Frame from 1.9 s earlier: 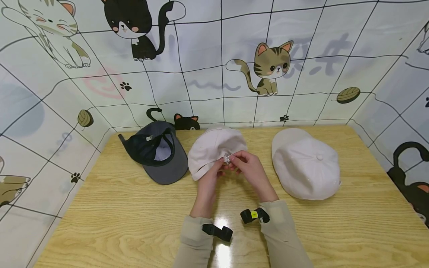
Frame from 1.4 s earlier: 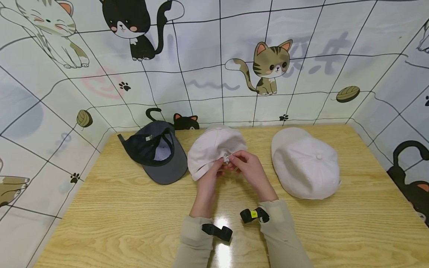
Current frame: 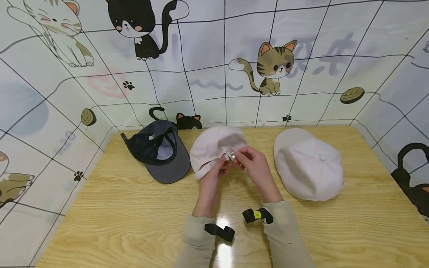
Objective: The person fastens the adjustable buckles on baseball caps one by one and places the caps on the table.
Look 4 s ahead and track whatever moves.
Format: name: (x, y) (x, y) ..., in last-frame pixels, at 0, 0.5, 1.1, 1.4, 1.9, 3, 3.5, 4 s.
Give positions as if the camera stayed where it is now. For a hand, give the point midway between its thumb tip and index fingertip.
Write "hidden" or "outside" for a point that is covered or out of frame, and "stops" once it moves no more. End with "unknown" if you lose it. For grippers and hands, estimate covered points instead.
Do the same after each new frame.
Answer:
white COLORADO baseball cap: (218, 147) (216, 147) (215, 144) (215, 144) (214, 142) stops

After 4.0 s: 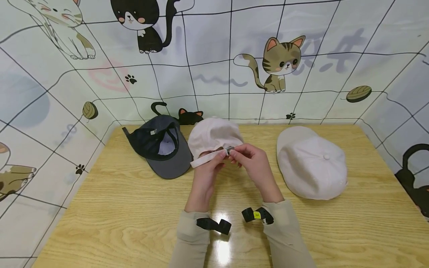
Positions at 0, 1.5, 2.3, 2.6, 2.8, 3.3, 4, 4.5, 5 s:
left hand: (227, 151) (230, 152) (226, 150) (220, 146) (212, 143) (203, 142) (204, 143) (210, 144) (238, 148)

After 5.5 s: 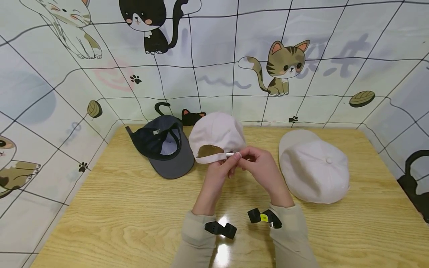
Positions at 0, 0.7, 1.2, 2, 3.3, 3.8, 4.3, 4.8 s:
left hand: (240, 159) (236, 158) (234, 155) (232, 152) (232, 153) (226, 145) (234, 147) (239, 152)

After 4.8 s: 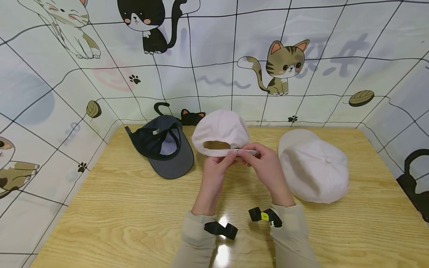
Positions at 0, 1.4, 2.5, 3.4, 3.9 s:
white COLORADO baseball cap: (221, 132) (222, 133) (248, 147) (247, 154) (249, 156)
left hand: (239, 152) (226, 145) (226, 150) (228, 153) (232, 154)
right hand: (242, 152) (254, 150) (277, 147) (274, 145) (272, 147)

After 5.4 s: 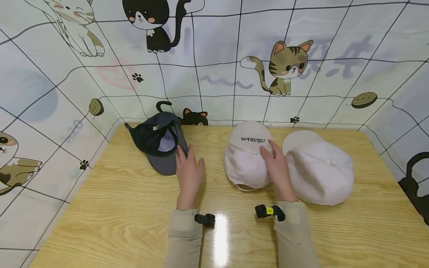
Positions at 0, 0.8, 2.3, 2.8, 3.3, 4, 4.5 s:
white COLORADO baseball cap: (249, 156) (225, 156) (192, 150) stops
navy COLORADO baseball cap: (160, 142) (161, 131) (248, 143) (264, 163) (268, 154) (264, 150) (238, 144)
left hand: (200, 152) (162, 146) (193, 145) (208, 151) (213, 140) (232, 143) (211, 141)
right hand: (268, 142) (243, 147) (269, 152) unknown

